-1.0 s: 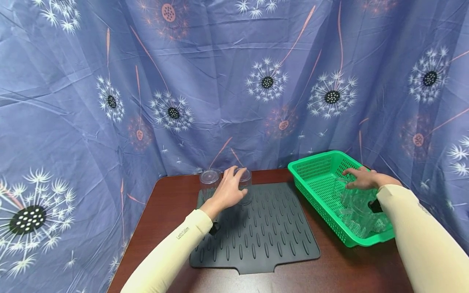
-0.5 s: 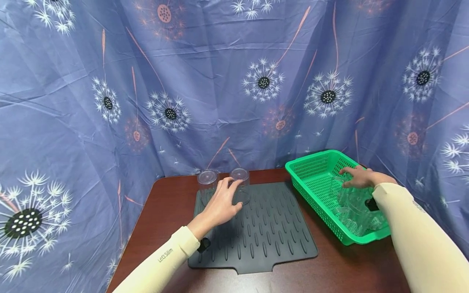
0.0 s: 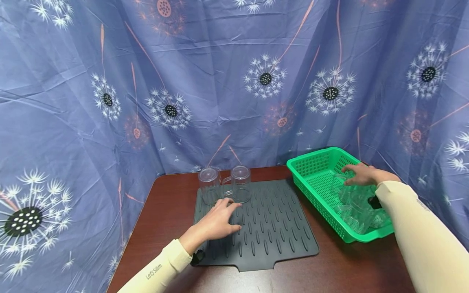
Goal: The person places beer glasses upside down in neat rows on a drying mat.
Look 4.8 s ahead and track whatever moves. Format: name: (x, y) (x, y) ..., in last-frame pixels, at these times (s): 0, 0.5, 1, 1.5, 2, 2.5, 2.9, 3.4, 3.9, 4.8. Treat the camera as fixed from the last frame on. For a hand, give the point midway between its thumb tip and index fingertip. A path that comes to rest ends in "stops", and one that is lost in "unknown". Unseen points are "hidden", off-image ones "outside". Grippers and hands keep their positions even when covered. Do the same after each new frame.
clear glass beer mug: (353, 194) (352, 192) (351, 191) (347, 187) (341, 178) (333, 168) (325, 166) (310, 168) (294, 173) (274, 193)
left hand: (246, 216) (244, 231) (243, 240) unknown
right hand: (349, 179) (349, 179) (349, 178) (347, 172) (343, 162) (338, 153) (334, 150) (323, 153) (309, 157) (289, 175)

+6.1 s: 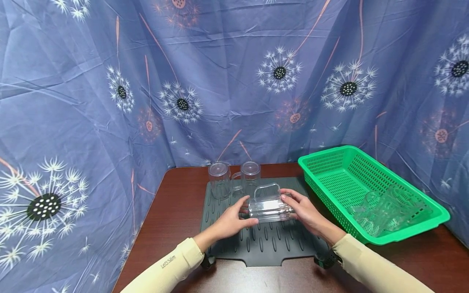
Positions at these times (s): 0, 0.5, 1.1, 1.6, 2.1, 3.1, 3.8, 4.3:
clear glass beer mug: (270, 208) (272, 209) (272, 201) (277, 199) (278, 193) (283, 178) stops
left hand: (258, 208) (261, 206) (267, 194) (278, 190) (286, 181) (293, 168) stops
right hand: (285, 193) (285, 195) (290, 197) (302, 193) (314, 188) (350, 194) (359, 202) (359, 204)

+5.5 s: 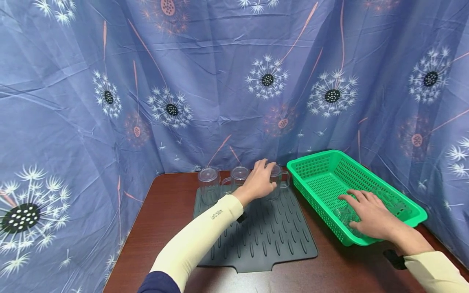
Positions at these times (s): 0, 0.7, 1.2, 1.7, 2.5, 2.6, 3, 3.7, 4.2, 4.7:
clear glass beer mug: (354, 221) (354, 221) (354, 221) (354, 221) (354, 219) (354, 219) (354, 218) (354, 215) (349, 206) (343, 199)
left hand: (280, 173) (281, 191) (275, 206) (265, 220) (251, 234) (248, 235) (240, 239) (237, 245) stops
right hand: (348, 212) (352, 212) (351, 212) (349, 210) (346, 209) (346, 209) (346, 209) (345, 208) (344, 199) (346, 188)

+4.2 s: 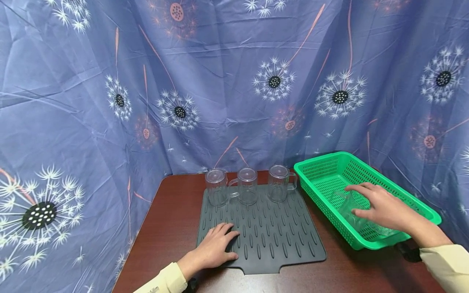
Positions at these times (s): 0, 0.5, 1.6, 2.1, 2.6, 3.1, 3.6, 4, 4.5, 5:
clear glass beer mug: (358, 208) (352, 201) (334, 180) (311, 184) (293, 197) (282, 204) (276, 209) (272, 213) (266, 220) (259, 224)
left hand: (243, 245) (244, 245) (243, 246) (243, 246) (244, 247) (244, 247) (244, 247) (244, 247) (246, 244) (242, 232)
right hand: (353, 201) (354, 190) (340, 170) (320, 173) (305, 184) (296, 191) (291, 196) (287, 201) (281, 208) (274, 212)

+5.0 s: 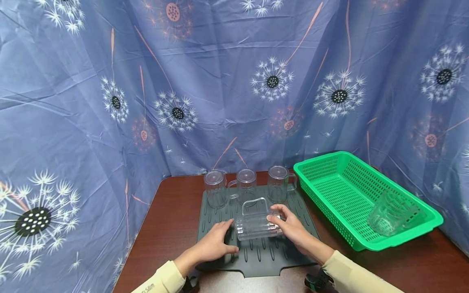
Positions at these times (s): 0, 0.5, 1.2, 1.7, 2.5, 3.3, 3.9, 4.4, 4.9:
clear glass beer mug: (258, 225) (251, 227) (243, 224) (237, 222) (224, 216) (215, 217) stops
left hand: (241, 234) (242, 223) (236, 217) (231, 214) (225, 208) stops
right hand: (273, 213) (267, 215) (260, 214) (258, 217) (269, 218) (276, 218) (276, 218) (278, 217) (280, 215)

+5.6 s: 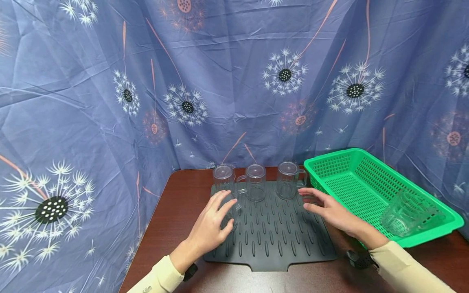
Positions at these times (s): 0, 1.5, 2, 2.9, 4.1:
left hand: (239, 211) (261, 236) (266, 245) (267, 251) (267, 253)
right hand: (305, 198) (350, 177) (361, 174) (378, 173) (394, 190)

